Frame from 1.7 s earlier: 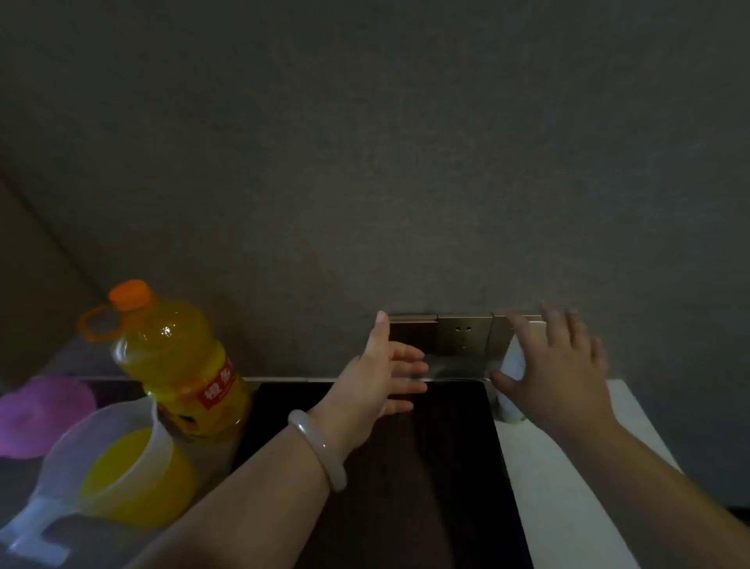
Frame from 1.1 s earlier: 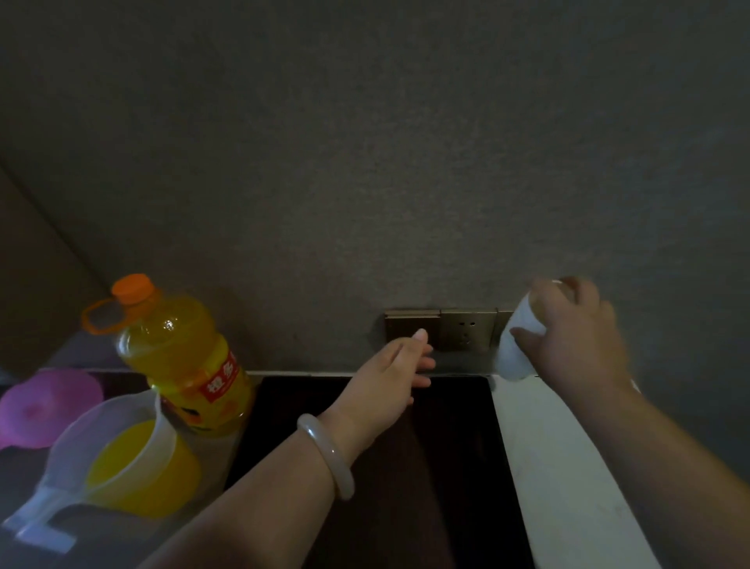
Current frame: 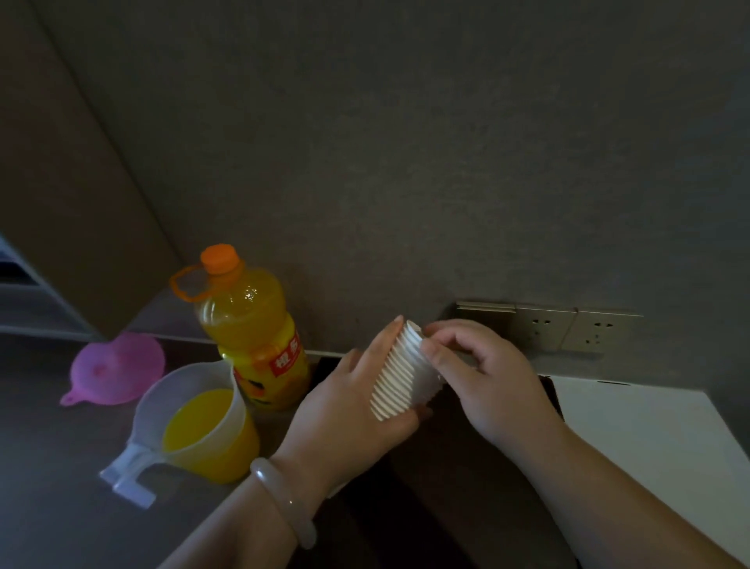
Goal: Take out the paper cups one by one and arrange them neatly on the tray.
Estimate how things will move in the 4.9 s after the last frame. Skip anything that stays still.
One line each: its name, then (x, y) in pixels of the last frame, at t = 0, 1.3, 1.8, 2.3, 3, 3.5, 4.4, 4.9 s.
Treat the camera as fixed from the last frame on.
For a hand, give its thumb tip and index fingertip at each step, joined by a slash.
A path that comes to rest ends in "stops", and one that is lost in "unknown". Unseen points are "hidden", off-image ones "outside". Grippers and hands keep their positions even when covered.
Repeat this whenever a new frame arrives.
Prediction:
stack of white paper cups: (390, 393) (293, 411) (286, 420) (291, 440) (323, 430) (321, 425) (303, 435) (291, 427)
white paper cup with green print: hidden (349, 347) (344, 363) (327, 366) stops
white paper cup with green print: hidden hidden hidden hidden hidden (323, 376) (328, 339) (380, 381)
left hand: (431, 406)/(396, 303) (319, 404)/(281, 334) (313, 413)/(272, 346) (321, 427)/(286, 366) (355, 424)/(328, 354) (358, 417)/(324, 339) (336, 423)/(312, 359) (319, 410)/(284, 355)
right hand: (421, 343)/(414, 352) (359, 362)/(357, 365) (353, 389)/(349, 378) (336, 370)/(327, 366) (348, 369)/(341, 383) (343, 367)/(339, 378) (373, 315)/(366, 313) (401, 411)/(394, 405)

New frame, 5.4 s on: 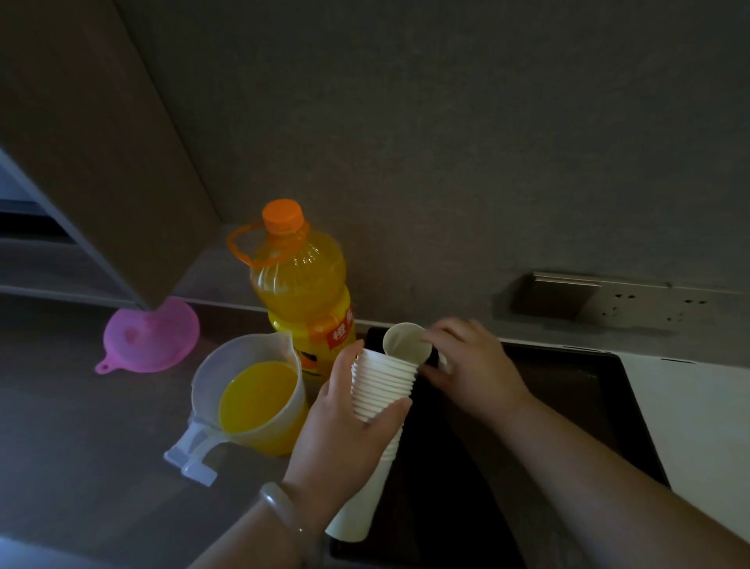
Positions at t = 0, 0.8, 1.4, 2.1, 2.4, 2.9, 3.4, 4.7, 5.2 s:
stack of white paper cups: (375, 414) (356, 424) (389, 430) (406, 425) (428, 424) (446, 421) (464, 411) (496, 405) (495, 408)
white paper cup with green print: (407, 345) (385, 344) stops
white paper cup with green print: (445, 358) (466, 347) (442, 349) (442, 341) stops
white paper cup with green print: hidden hidden hidden hidden (457, 381) (521, 335) (499, 353) (510, 347) (510, 347)
white paper cup with green print: hidden hidden hidden hidden hidden hidden hidden (524, 367) (611, 312)
left hand: (406, 400)/(362, 340) (387, 411)/(340, 349) (420, 412)/(378, 350) (440, 412)/(396, 344) (464, 409)/(419, 339) (481, 406)/(436, 339) (498, 391)/(453, 328) (535, 396)/(502, 338) (535, 396)/(487, 332)
right hand: (421, 367)/(418, 339) (379, 362)/(375, 298) (432, 362)/(433, 309) (434, 360)/(429, 355) (450, 364)/(445, 383) (530, 347)/(526, 356) (516, 404)/(514, 395) (523, 351)/(521, 371) (644, 298)/(633, 306)

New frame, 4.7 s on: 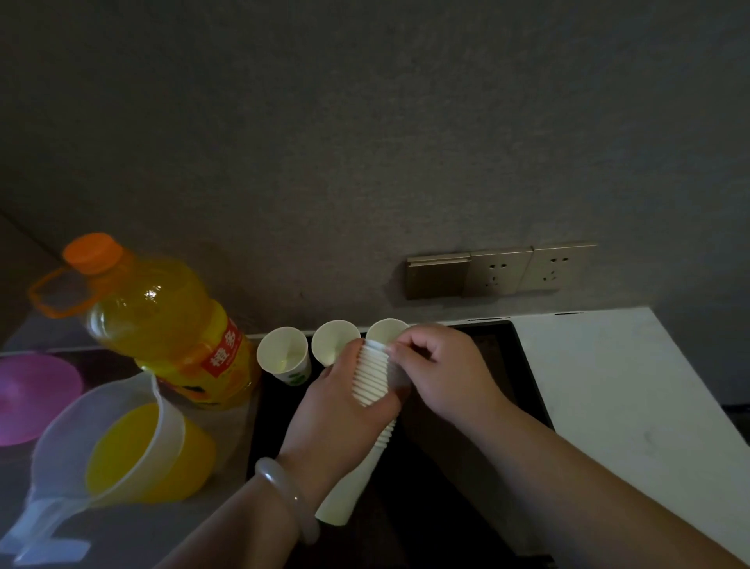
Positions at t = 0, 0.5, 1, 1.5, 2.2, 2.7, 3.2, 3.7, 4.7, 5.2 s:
stack of white paper cups: (368, 405) (367, 408) (368, 404) (370, 402) (371, 401) (385, 410) (399, 406) (401, 405) (383, 406) (387, 386)
white paper cup with green print: (389, 361) (460, 290) (438, 344) stops
white paper cup with green print: hidden hidden hidden hidden hidden (443, 310) (493, 321) (491, 332) stops
left hand: (402, 388)/(372, 334) (401, 388)/(358, 330) (403, 380)/(361, 328) (402, 380)/(359, 327) (407, 379)/(359, 320) (422, 391)/(387, 349) (436, 386)/(391, 336) (438, 384)/(392, 331) (420, 402)/(397, 369) (422, 380)/(395, 334)
right hand: (387, 345)/(387, 365) (483, 272)/(478, 281) (441, 365)/(444, 365) (440, 372)/(442, 370) (429, 342)/(426, 333) (469, 281)/(463, 289) (495, 339)/(493, 341) (491, 355)/(490, 367) (410, 371)/(412, 378) (415, 347)/(414, 353)

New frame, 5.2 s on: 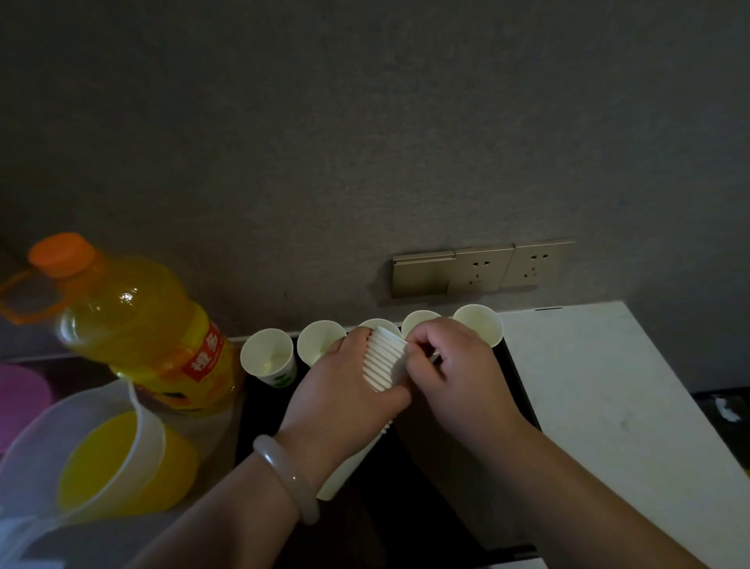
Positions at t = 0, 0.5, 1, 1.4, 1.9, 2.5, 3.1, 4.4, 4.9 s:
stack of white paper cups: (376, 385) (365, 408) (381, 412) (379, 412) (382, 416) (383, 422) (388, 414) (350, 427) (347, 429)
white paper cup with green print: (397, 352) (464, 336) (482, 379) (483, 376) (491, 381) (495, 378) (495, 378) (495, 378) (484, 382)
white paper cup with green print: hidden hidden hidden hidden hidden hidden (411, 400) (427, 389) (430, 389)
left hand: (411, 378)/(383, 332) (406, 398)/(367, 349) (422, 395)/(379, 341) (420, 394)/(377, 341) (423, 399)/(378, 343) (417, 423)/(397, 367) (423, 412)/(400, 366) (391, 418)/(357, 364) (387, 422)/(351, 361)
right hand: (404, 345)/(403, 351) (482, 333)/(484, 338) (491, 394)/(490, 395) (493, 394)/(497, 404) (503, 408)/(502, 410) (403, 397)/(399, 415) (420, 375)/(411, 398) (456, 426)/(443, 418) (483, 410)/(495, 377)

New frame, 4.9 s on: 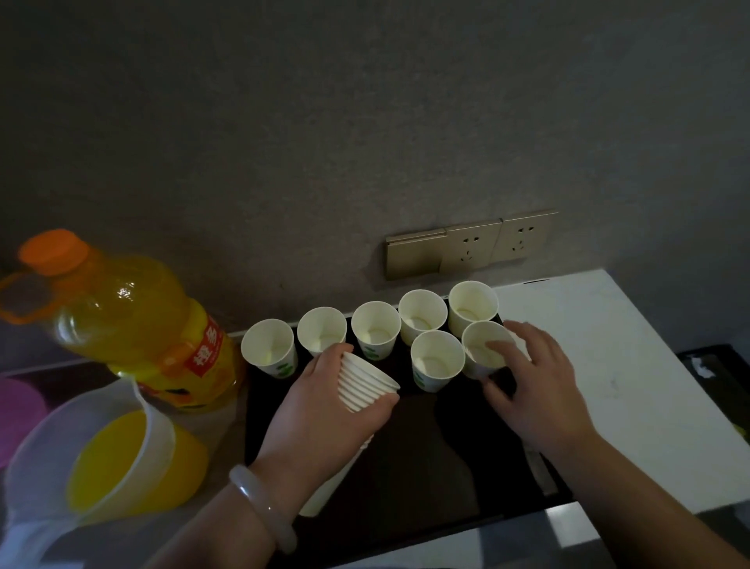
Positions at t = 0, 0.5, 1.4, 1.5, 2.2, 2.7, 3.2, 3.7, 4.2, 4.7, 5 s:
stack of white paper cups: (357, 404) (365, 404) (348, 405) (346, 403) (338, 403) (338, 401) (320, 412) stops
white paper cup with green print: hidden hidden hidden hidden (352, 376) (352, 373) (374, 356) (375, 364) (373, 366) (377, 376) (380, 375)
left hand: (396, 393)/(354, 340) (405, 393)/(368, 342) (378, 407)/(349, 347) (377, 392)/(349, 342) (370, 393)/(343, 335) (372, 382)/(338, 336) (361, 396)/(317, 345) (356, 401)/(310, 348) (359, 399)/(315, 346) (356, 398)/(310, 344) (356, 398)/(310, 343)
right hand: (484, 377)/(492, 346) (482, 371)/(489, 367) (363, 374)/(359, 383) (361, 371)/(357, 380) (352, 370)/(350, 379) (353, 367)/(350, 374) (390, 361)/(384, 358) (395, 391)/(386, 381) (396, 392)/(386, 384) (403, 395)/(391, 390) (405, 395)/(394, 388)

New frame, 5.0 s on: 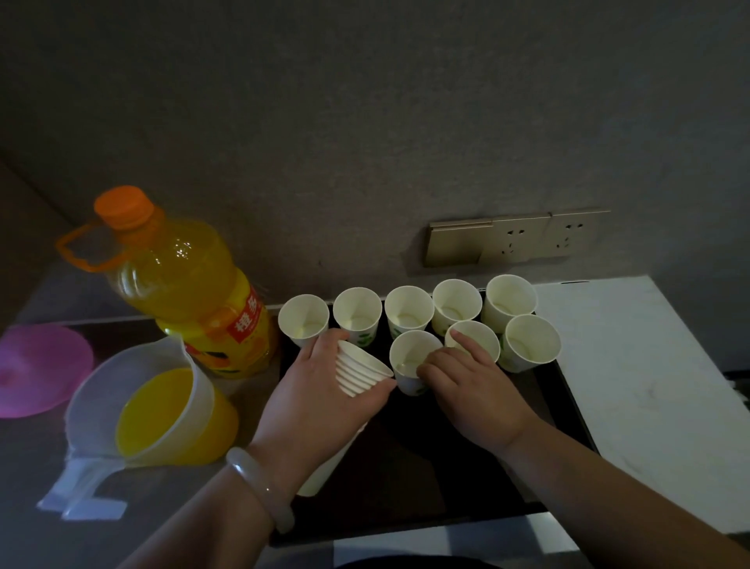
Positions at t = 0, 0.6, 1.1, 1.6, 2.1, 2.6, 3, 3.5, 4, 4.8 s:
stack of white paper cups: (354, 388) (352, 387) (343, 388) (309, 400) (303, 406) (299, 409) (294, 409) (289, 403) (275, 428) (266, 435)
white paper cup with green print: hidden hidden (350, 358) (346, 353) (339, 368) (323, 367) stops
white paper cup with green print: hidden hidden hidden hidden hidden hidden hidden (286, 390) (284, 352) (288, 373)
left hand: (396, 376)/(352, 319) (396, 379)/(349, 316) (381, 386)/(349, 332) (346, 392)/(302, 331) (340, 398)/(293, 336) (339, 405)/(288, 338) (326, 411)/(303, 361) (312, 399)/(294, 355) (316, 422)/(267, 364) (307, 431)/(251, 371)
right hand: (438, 381)/(426, 373) (426, 383)/(418, 364) (368, 340)/(366, 358) (375, 377)/(370, 377) (369, 386)/(368, 388) (352, 373)/(349, 351) (282, 396)/(288, 409) (286, 384)/(290, 392) (306, 351)/(308, 348) (311, 388)/(313, 392)

